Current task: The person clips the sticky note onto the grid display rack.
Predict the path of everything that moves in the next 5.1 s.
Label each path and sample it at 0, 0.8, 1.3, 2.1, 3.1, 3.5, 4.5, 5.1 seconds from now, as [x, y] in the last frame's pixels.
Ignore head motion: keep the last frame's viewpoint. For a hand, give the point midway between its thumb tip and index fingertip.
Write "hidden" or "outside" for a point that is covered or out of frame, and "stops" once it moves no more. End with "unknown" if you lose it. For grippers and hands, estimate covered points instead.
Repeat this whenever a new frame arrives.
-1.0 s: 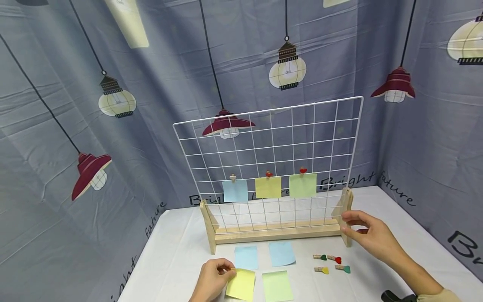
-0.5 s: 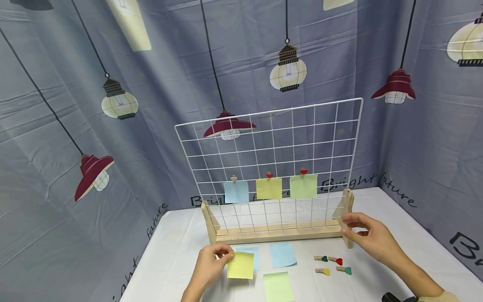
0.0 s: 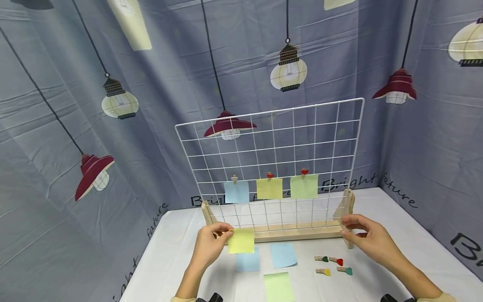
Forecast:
wooden clip with red heart: [337, 261] [337, 261] [337, 261] [337, 261] [338, 260] [345, 254] [351, 240] [342, 232]
right hand: [346, 226] [348, 238] [349, 252] [346, 258] [348, 258] [355, 253] [359, 236] [350, 229]

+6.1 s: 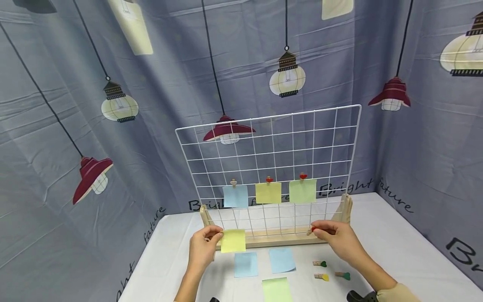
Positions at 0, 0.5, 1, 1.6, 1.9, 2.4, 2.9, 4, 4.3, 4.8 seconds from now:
yellow sticky note: [233, 241] [230, 238] [229, 233] [229, 233] [230, 231] stops
wooden clip with red heart: [311, 231] [287, 227] [265, 223] [244, 221] [240, 220] [234, 219] stops
left hand: [228, 232] [226, 228] [225, 226] [224, 226] [225, 225] [224, 224] [225, 224] [224, 224] [229, 225] [237, 226]
right hand: [319, 229] [295, 224] [272, 222] [251, 220] [246, 220] [239, 219] [237, 217] [237, 217] [239, 223] [250, 232]

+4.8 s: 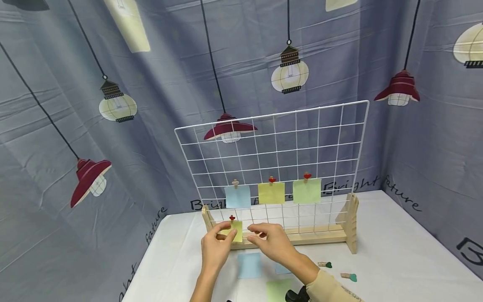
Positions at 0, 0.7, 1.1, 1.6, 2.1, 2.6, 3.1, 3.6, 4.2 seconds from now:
left hand: [240, 227] [252, 232] [255, 234] [255, 237] [254, 236] [252, 241] [249, 251] [248, 258] [247, 259]
right hand: [253, 234] [275, 234] [298, 234] [323, 234] [338, 235] [341, 239] [344, 243] [347, 247] [348, 248]

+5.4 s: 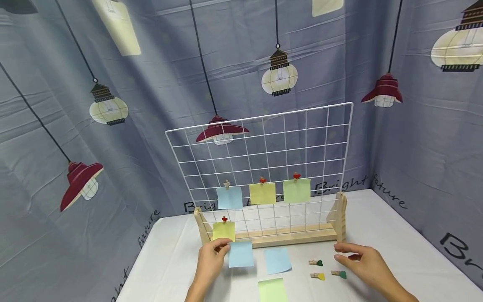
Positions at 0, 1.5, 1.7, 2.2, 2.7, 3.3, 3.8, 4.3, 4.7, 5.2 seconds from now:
light blue sticky note: [241, 254] [242, 250] [242, 250] [243, 250] [243, 250] [243, 250] [243, 248] [246, 244] [249, 241] [252, 237]
wooden clip with teal heart: [340, 273] [338, 273] [339, 273] [338, 272] [334, 259] [331, 245] [324, 241] [311, 233] [296, 229] [274, 222]
left hand: [236, 244] [237, 240] [237, 241] [238, 240] [237, 241] [237, 241] [238, 239] [241, 235] [244, 232] [246, 229]
right hand: [341, 252] [344, 272] [345, 273] [344, 273] [342, 261] [341, 247] [333, 243] [318, 231] [305, 227] [282, 222]

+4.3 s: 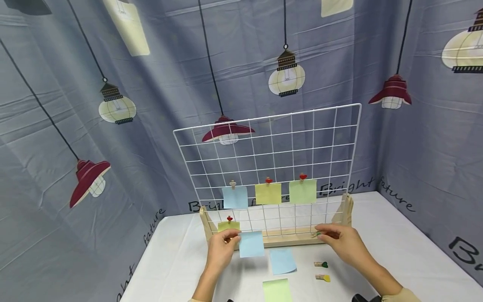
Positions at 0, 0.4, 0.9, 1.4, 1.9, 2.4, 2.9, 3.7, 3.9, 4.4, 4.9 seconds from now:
light blue sticky note: [251, 244] [254, 241] [257, 237] [258, 235] [257, 233] stops
wooden clip with teal heart: [317, 234] [301, 230] [280, 223] [266, 219] [261, 218] stops
left hand: [246, 235] [249, 232] [251, 229] [252, 226] [252, 224] [253, 224] [253, 224] [253, 230] [255, 232] [259, 236] [258, 239]
right hand: [324, 233] [310, 228] [287, 223] [273, 219] [267, 217] [264, 218] [266, 218] [278, 223] [283, 225] [301, 230] [313, 237]

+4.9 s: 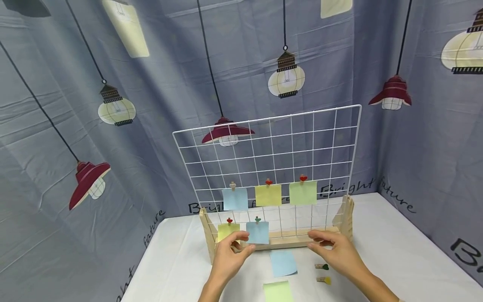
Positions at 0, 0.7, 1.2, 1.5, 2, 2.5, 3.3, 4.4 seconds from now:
light green sticky note: [278, 293] [278, 293] [278, 293] [278, 293] [278, 293] [278, 293] [277, 296] [274, 275]
left hand: [259, 241] [257, 245] [266, 260] [271, 271] [273, 278] [275, 285] [274, 288] [271, 264]
right hand: [314, 239] [335, 242] [342, 243] [340, 243] [339, 246] [339, 249] stops

